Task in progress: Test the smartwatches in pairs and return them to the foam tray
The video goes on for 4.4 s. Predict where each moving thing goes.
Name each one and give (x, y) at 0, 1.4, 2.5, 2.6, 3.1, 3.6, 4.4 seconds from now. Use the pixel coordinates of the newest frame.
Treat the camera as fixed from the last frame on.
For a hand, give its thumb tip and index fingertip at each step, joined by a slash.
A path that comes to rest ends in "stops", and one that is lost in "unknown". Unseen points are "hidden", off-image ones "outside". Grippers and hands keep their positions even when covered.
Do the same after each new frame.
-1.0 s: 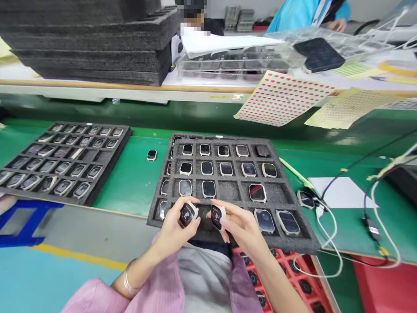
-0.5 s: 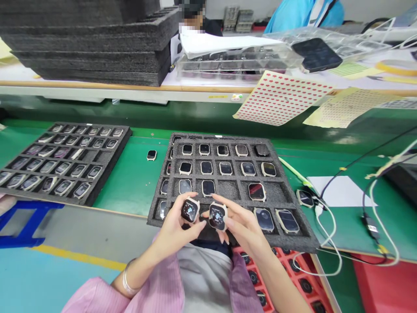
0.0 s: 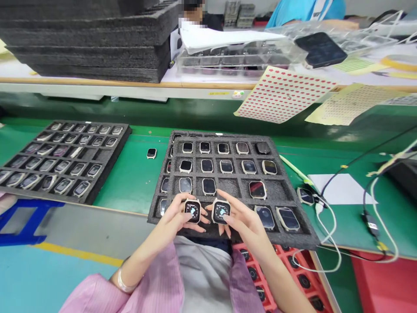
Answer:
left hand: (193, 212)/(195, 199) (203, 219)/(196, 209) (201, 219)/(195, 212) (200, 218)/(195, 211) (202, 219)/(196, 207) (194, 216)/(199, 197) (200, 220)/(199, 207)
right hand: (223, 213)/(218, 190) (219, 219)/(211, 202) (219, 221)/(211, 203) (220, 221)/(212, 203) (225, 218)/(214, 197) (223, 215)/(216, 193) (219, 217)/(212, 197)

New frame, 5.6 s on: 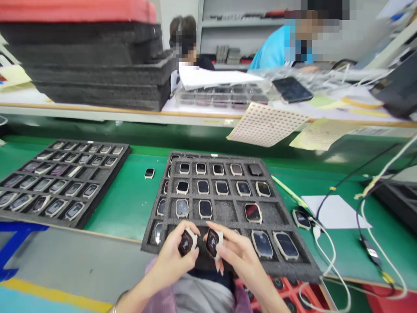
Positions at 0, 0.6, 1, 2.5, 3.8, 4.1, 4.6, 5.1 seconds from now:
silver square smartwatch: (187, 243) (188, 237) (185, 235) (188, 236) (168, 232) (165, 231) stops
silver square smartwatch: (214, 243) (216, 243) (213, 240) (216, 238) (303, 242) (332, 251) (254, 237) (230, 237)
silver square smartwatch: (220, 241) (220, 241) (220, 241) (220, 241) (220, 241) (220, 241) (225, 247) (201, 233)
dark gray foam tray: (227, 210) (227, 210) (227, 210) (227, 210) (216, 209) stops
left hand: (199, 248)/(197, 235) (200, 242)/(197, 230) (198, 238)/(194, 227) (194, 234)/(196, 220) (183, 245)/(173, 209) (207, 239)/(203, 230) (232, 252)/(229, 251) (214, 236)/(208, 218)
right hand: (216, 245)/(205, 222) (219, 244)/(209, 221) (217, 242)/(206, 219) (218, 237)/(210, 215) (289, 239)/(301, 229) (306, 249)/(340, 231) (262, 241)/(251, 215) (235, 238)/(225, 218)

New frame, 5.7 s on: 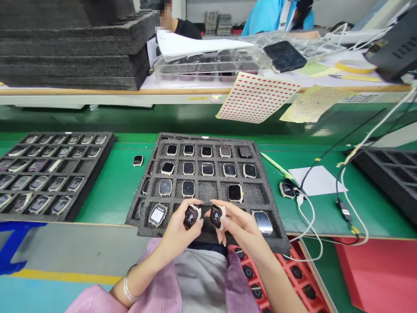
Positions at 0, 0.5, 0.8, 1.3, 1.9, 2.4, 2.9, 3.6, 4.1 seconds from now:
left hand: (200, 220)/(201, 204) (197, 220)/(197, 204) (198, 222)/(199, 207) (198, 222)/(196, 205) (191, 212)/(196, 197) (194, 213)/(199, 199) (196, 223)/(198, 209) stops

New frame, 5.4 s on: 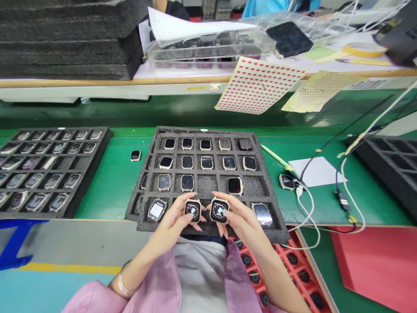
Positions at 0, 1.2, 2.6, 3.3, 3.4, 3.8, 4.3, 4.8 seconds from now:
silver square smartwatch: (192, 210) (188, 214) (185, 216) (190, 212) (192, 212) (193, 214) (188, 215) (188, 216)
left hand: (193, 211)/(196, 193) (196, 218)/(196, 203) (194, 218)/(193, 205) (197, 216)/(196, 197) (193, 213)/(196, 196) (193, 212)/(198, 197) (198, 220)/(195, 206) (195, 221)/(196, 206)
right hand: (223, 209)/(214, 193) (218, 219)/(210, 199) (219, 219)/(211, 200) (220, 213)/(212, 194) (220, 212)/(213, 192) (220, 211)/(212, 192) (220, 215)/(211, 198) (219, 216)/(211, 198)

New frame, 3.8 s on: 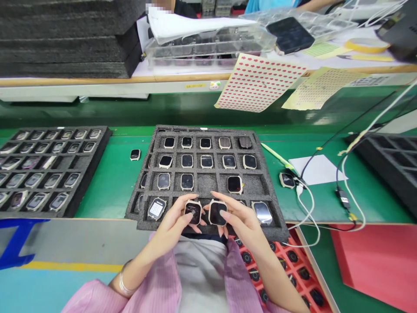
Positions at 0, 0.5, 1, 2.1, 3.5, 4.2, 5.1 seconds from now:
silver square smartwatch: (193, 213) (188, 214) (188, 215) (185, 217) (191, 212) (189, 211) (188, 212)
left hand: (193, 211)/(197, 196) (198, 219)/(195, 205) (195, 220)/(196, 205) (192, 219)/(194, 206) (193, 215)/(197, 194) (200, 215)/(198, 199) (197, 216)/(195, 204)
right hand: (219, 209)/(212, 191) (219, 214)/(211, 197) (219, 215)/(210, 197) (220, 218)/(212, 197) (227, 204)/(215, 186) (222, 212)/(213, 193) (222, 215)/(212, 196)

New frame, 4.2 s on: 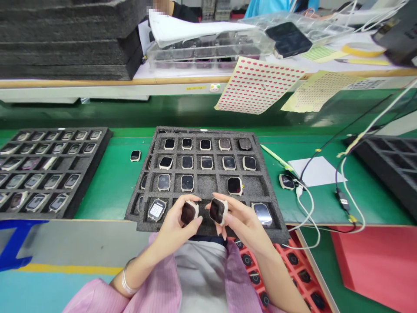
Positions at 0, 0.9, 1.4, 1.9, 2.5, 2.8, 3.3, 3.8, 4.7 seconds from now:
right hand: (222, 213)/(213, 194) (222, 216)/(212, 198) (222, 216)/(212, 198) (222, 217)/(212, 199) (223, 216)/(213, 199) (225, 211)/(213, 194) (222, 210)/(215, 190) (217, 214)/(212, 192) (265, 211)/(260, 204)

